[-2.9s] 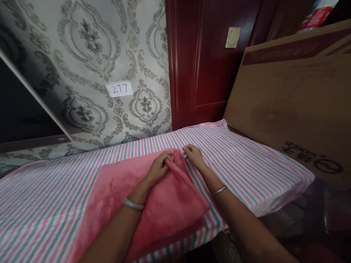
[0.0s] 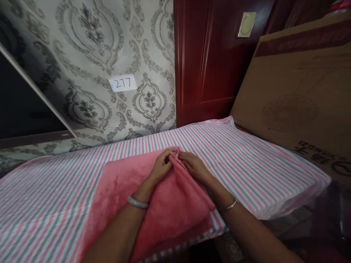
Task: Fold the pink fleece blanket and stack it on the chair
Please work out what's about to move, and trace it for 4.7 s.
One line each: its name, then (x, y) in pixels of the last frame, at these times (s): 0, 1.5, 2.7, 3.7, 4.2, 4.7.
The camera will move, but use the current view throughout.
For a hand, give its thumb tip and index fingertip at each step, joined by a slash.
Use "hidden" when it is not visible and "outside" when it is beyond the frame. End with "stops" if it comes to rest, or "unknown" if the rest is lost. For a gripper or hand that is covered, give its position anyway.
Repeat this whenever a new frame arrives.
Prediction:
left hand: (176, 159)/(176, 159) (186, 169)/(186, 156) (133, 171)/(129, 164) (125, 228)/(121, 203) (123, 230)/(118, 204) (149, 262)/(152, 234)
right hand: (182, 161)/(175, 158) (200, 166)/(198, 175) (171, 161)/(174, 153) (181, 203)/(180, 184) (181, 206)/(178, 187) (169, 241)/(157, 223)

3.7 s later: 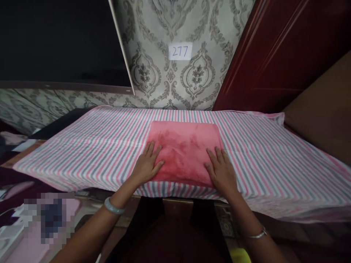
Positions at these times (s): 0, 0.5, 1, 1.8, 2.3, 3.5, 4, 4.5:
left hand: (162, 161)/(161, 147) (162, 161)/(160, 145) (175, 184)/(182, 169) (168, 181)/(174, 166) (170, 181)/(174, 165) (162, 179)/(165, 166) (170, 170)/(176, 155) (198, 148)/(207, 139)
right hand: (206, 162)/(208, 150) (206, 163)/(206, 151) (190, 180)/(185, 166) (166, 141)/(160, 132) (169, 134)/(166, 126) (152, 130)/(149, 128) (184, 174)/(177, 159) (185, 178)/(178, 162)

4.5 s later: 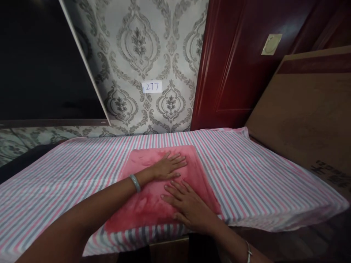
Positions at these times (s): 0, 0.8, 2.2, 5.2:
left hand: (181, 176)/(188, 164) (180, 157)/(180, 147) (199, 156)/(198, 146) (129, 196)/(123, 184)
right hand: (170, 219)/(161, 198) (171, 217)/(164, 193) (192, 210)/(186, 192) unknown

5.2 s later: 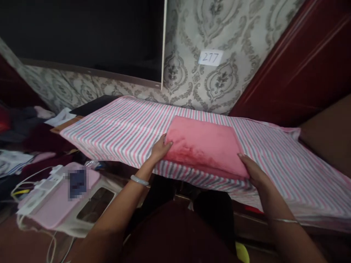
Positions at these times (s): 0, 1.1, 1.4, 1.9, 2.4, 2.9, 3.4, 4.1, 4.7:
left hand: (171, 142)/(166, 134) (202, 172)/(208, 157) (189, 152)/(189, 140) (193, 158)/(196, 145) (198, 168)/(204, 156) (199, 169)/(204, 156) (188, 159)/(190, 149) (184, 160)/(189, 149) (183, 155)/(190, 146)

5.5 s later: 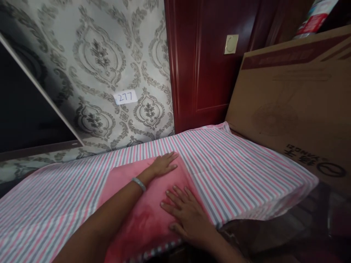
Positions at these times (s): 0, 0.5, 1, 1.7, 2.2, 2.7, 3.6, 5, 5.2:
pink fleece blanket: (151, 201) (151, 201) (151, 201) (153, 200) (156, 201) (159, 202) (148, 187) (187, 190) (194, 208)
left hand: (177, 167)/(178, 156) (177, 163)/(177, 154) (147, 176)/(147, 163) (106, 223)/(107, 207) (101, 240)/(102, 214) (99, 243)/(101, 216) unknown
right hand: (167, 228)/(160, 205) (169, 227)/(160, 204) (186, 203)/(181, 183) (190, 190)/(193, 179) (194, 191)/(195, 183) (199, 193)/(201, 185) (190, 185)/(190, 176) (264, 223)/(263, 183) (245, 237)/(247, 205)

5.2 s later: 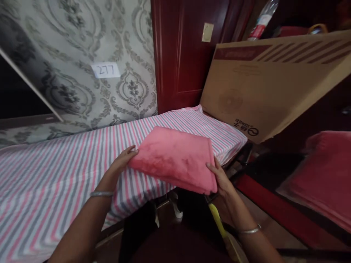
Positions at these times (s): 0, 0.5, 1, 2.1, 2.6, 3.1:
pink fleece blanket: (175, 159) (176, 165) (176, 169) (165, 172) (163, 152) (310, 148)
left hand: (139, 150)/(137, 148) (160, 179)/(169, 180) (161, 170)/(156, 165) (145, 171)/(141, 166) unknown
right hand: (205, 164)/(208, 154) (205, 167)/(208, 154) (209, 175)/(204, 167) (184, 142)/(186, 144) (191, 139)/(187, 137) outside

